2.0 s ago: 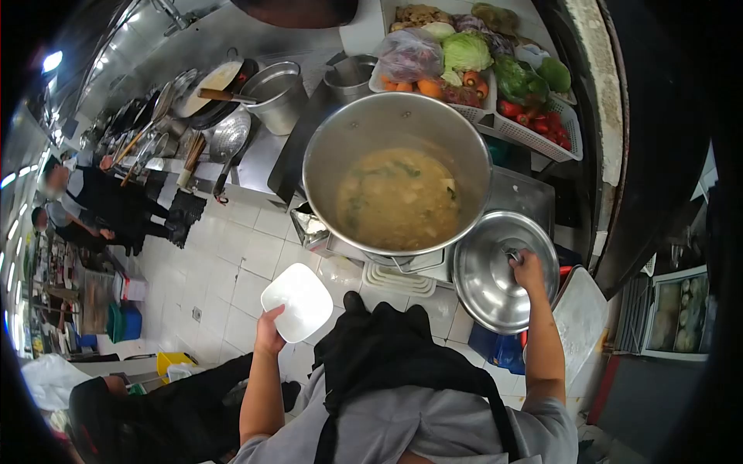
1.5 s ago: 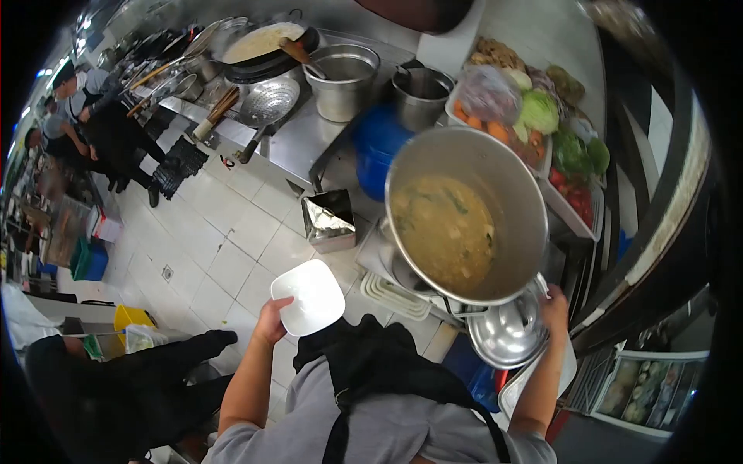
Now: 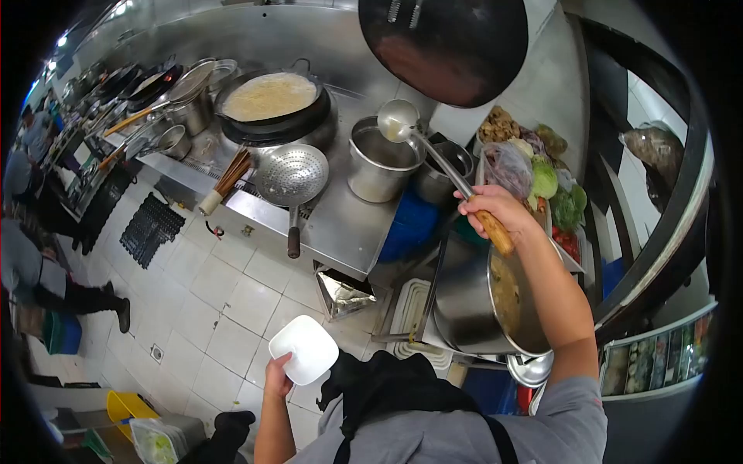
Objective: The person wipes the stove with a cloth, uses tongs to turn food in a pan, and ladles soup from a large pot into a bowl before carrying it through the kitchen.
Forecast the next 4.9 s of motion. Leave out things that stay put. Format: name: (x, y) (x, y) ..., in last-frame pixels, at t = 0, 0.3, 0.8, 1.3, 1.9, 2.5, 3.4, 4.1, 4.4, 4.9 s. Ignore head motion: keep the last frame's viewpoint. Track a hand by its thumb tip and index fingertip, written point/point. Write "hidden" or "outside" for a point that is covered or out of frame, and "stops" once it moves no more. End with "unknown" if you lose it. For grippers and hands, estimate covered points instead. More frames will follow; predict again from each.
white square bowl: (304, 350) (312, 351) (344, 348) (389, 360) (366, 372) (363, 367) (380, 353) (374, 355) (373, 355) (368, 358)
long steel ladle with wooden handle: (443, 166) (476, 178) (571, 289) (540, 321) (531, 343) (524, 326) (538, 326) (548, 321) (536, 313) (528, 317)
left hand: (290, 351)/(292, 342) (298, 351)/(299, 341) (335, 345)/(337, 339) (382, 355)/(379, 349) (360, 368)/(358, 363) (355, 360)/(354, 356) (373, 345)/(371, 341) (366, 348)/(364, 341) (363, 347)/(363, 341) (360, 354)/(358, 345)
right hand: (467, 203)/(459, 197) (512, 206)/(484, 198) (594, 365)/(591, 354) (584, 343)/(579, 334) (553, 348)/(554, 354) (544, 333)/(545, 339) (563, 355)/(561, 356) (582, 357)/(582, 347) (555, 334)/(557, 330) (550, 329)/(544, 335)

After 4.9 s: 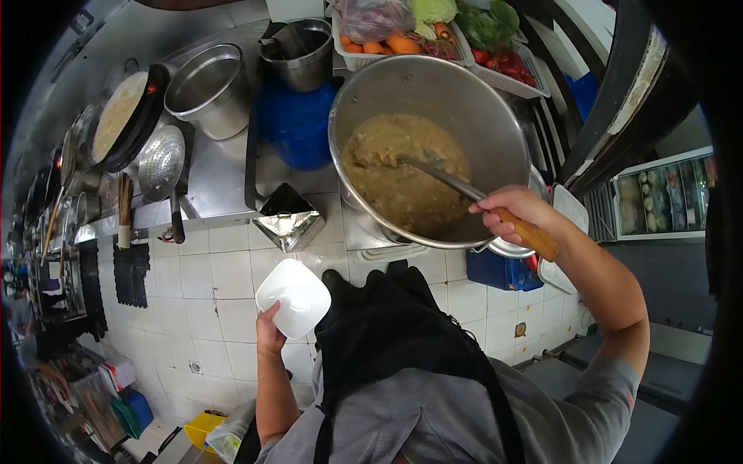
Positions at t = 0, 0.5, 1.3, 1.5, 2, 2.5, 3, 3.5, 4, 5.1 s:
white square bowl: (293, 298) (273, 284) (274, 286) (272, 293) (255, 278) (281, 217) (392, 144) (444, 146) (429, 137) (276, 221)
long steel ladle with wooden handle: (455, 183) (478, 189) (474, 172) (466, 176) (483, 193) (524, 214) (600, 197) (590, 223) (599, 203) (517, 176)
left hand: (278, 300)/(280, 288) (245, 280)/(260, 270) (242, 280)/(258, 267) (242, 288)/(257, 275) (216, 273)/(234, 258) (226, 202)/(241, 193) (361, 101)/(359, 107) (404, 90)/(412, 104) (376, 97)/(387, 103) (208, 215)/(229, 202)
right hand: (483, 199)/(478, 210) (510, 222)/(513, 232) (492, 192)/(503, 198) (487, 184)/(488, 195) (512, 210)/(502, 221) (571, 252)/(556, 260) (658, 272)/(636, 274) (636, 313)/(622, 301) (652, 293)/(632, 289) (577, 225)/(571, 212)

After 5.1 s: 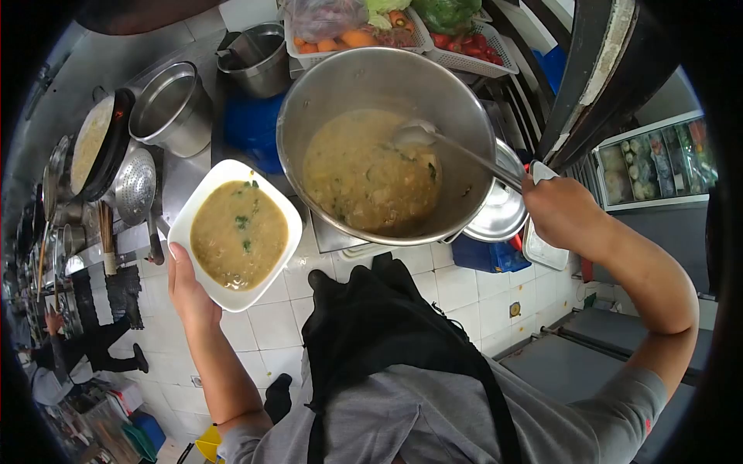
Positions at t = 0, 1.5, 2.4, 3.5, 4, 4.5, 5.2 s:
white square bowl: (236, 235) (238, 247) (231, 251) (228, 258) (231, 245) (232, 244) (225, 234)
long steel ladle with wooden handle: (478, 160) (479, 175) (474, 193) (454, 194) (467, 195) (478, 181) (460, 191)
left hand: (171, 240)/(191, 223) (177, 252)/(195, 233) (173, 258)/(192, 241) (173, 266)/(191, 247) (173, 251)/(191, 234) (173, 251)/(192, 234) (166, 239)/(186, 222)
right hand: (549, 205)/(542, 192) (534, 226)/(537, 214) (536, 232)/(537, 240) (498, 214)/(499, 224) (525, 225)/(511, 228) (544, 214)/(524, 223) (536, 248)/(508, 253)

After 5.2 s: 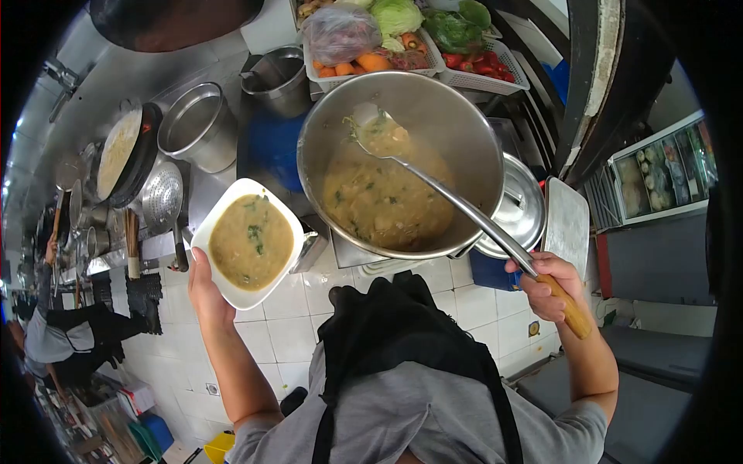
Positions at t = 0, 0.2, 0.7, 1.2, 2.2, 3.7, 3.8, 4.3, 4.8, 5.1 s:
white square bowl: (248, 244) (249, 242) (267, 226) (321, 198) (321, 195) (238, 262) (242, 260) (244, 265) (239, 262) (246, 256)
long steel ladle with wooden handle: (464, 206) (467, 212) (507, 208) (524, 172) (507, 179) (462, 190) (471, 187) (477, 192) (434, 207) (439, 205)
left hand: (194, 244)/(213, 231) (193, 244)/(212, 230) (204, 222)/(225, 207) (254, 184)/(275, 176) (247, 186)/(274, 171) (189, 264)/(208, 245) (192, 261)/(210, 244) (193, 264)/(211, 251) (191, 265)/(210, 251) (194, 258)/(212, 242)
right hand: (539, 258)/(511, 265) (536, 263)/(509, 268) (579, 269)/(559, 268) (656, 298)/(628, 284) (636, 361)/(653, 309) (519, 219)/(510, 203) (529, 216)/(523, 202) (521, 196)/(530, 199) (465, 219)/(474, 224) (484, 218)/(480, 227)

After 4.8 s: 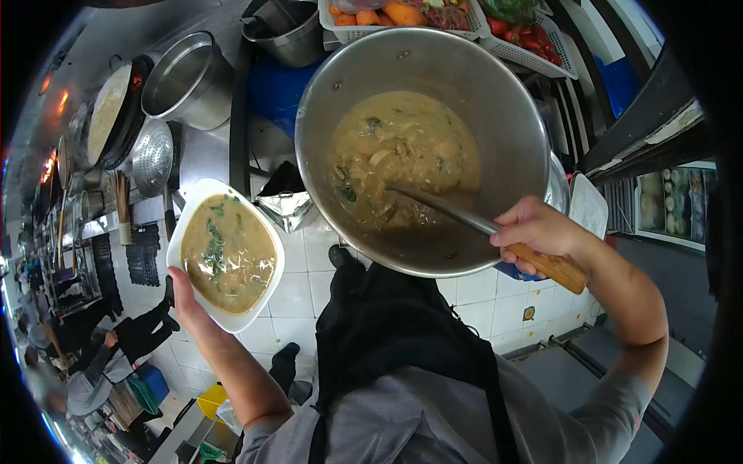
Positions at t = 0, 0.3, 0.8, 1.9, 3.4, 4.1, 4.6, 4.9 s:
white square bowl: (225, 255) (233, 246) (237, 252) (258, 212) (334, 167) (239, 261) (243, 276) (236, 277)
long steel ladle with wooden handle: (464, 217) (470, 217) (474, 227) (522, 223) (607, 208) (493, 156) (518, 195) (505, 215)
left hand: (170, 266)/(192, 240) (172, 256)/(194, 230) (176, 261)/(198, 234) (176, 222)/(207, 191) (233, 161)/(270, 134) (176, 277)/(197, 248) (187, 293)/(203, 268) (184, 295)/(198, 271)
right hand: (498, 241)/(507, 249) (521, 247)/(513, 253) (523, 247)/(491, 258) (585, 328)/(553, 321) (611, 344)/(617, 301) (551, 207)/(542, 176) (571, 216)/(576, 213) (551, 230)/(564, 233)

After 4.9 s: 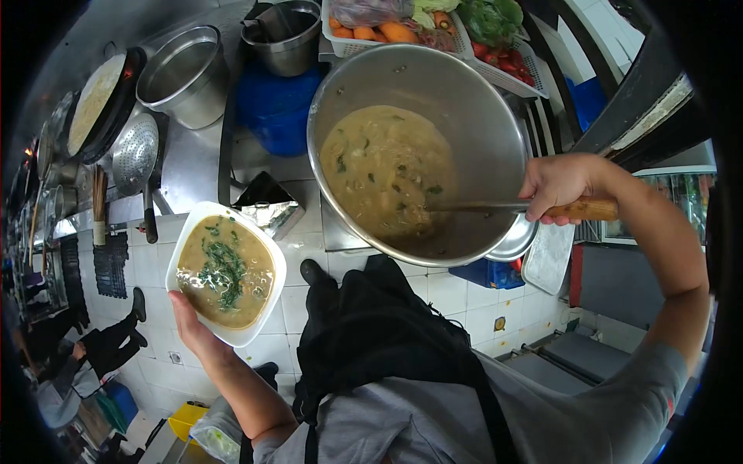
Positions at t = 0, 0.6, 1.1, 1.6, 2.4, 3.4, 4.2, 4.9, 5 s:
white square bowl: (226, 274) (222, 266) (232, 259) (238, 256) (237, 256) (243, 233) (246, 241) (295, 214) (303, 211)
long steel ladle with wooden handle: (493, 208) (448, 229) (465, 206) (477, 193) (489, 216) (494, 237) (488, 250) (566, 235) (566, 235)
left hand: (170, 289)/(185, 267) (166, 284)/(183, 257) (172, 273)/(190, 245) (177, 268)/(197, 240) (177, 268)/(197, 240) (172, 245)/(195, 216) (174, 254)/(197, 223) (207, 213)/(237, 185) (211, 207)/(241, 181)
right hand: (535, 217)/(546, 219) (470, 239)/(459, 246) (493, 241)/(487, 239) (542, 257)/(534, 223) (528, 236)/(526, 244) (550, 291)/(522, 283) (539, 298)/(513, 292) (629, 343)/(610, 320) (635, 356)/(616, 328)

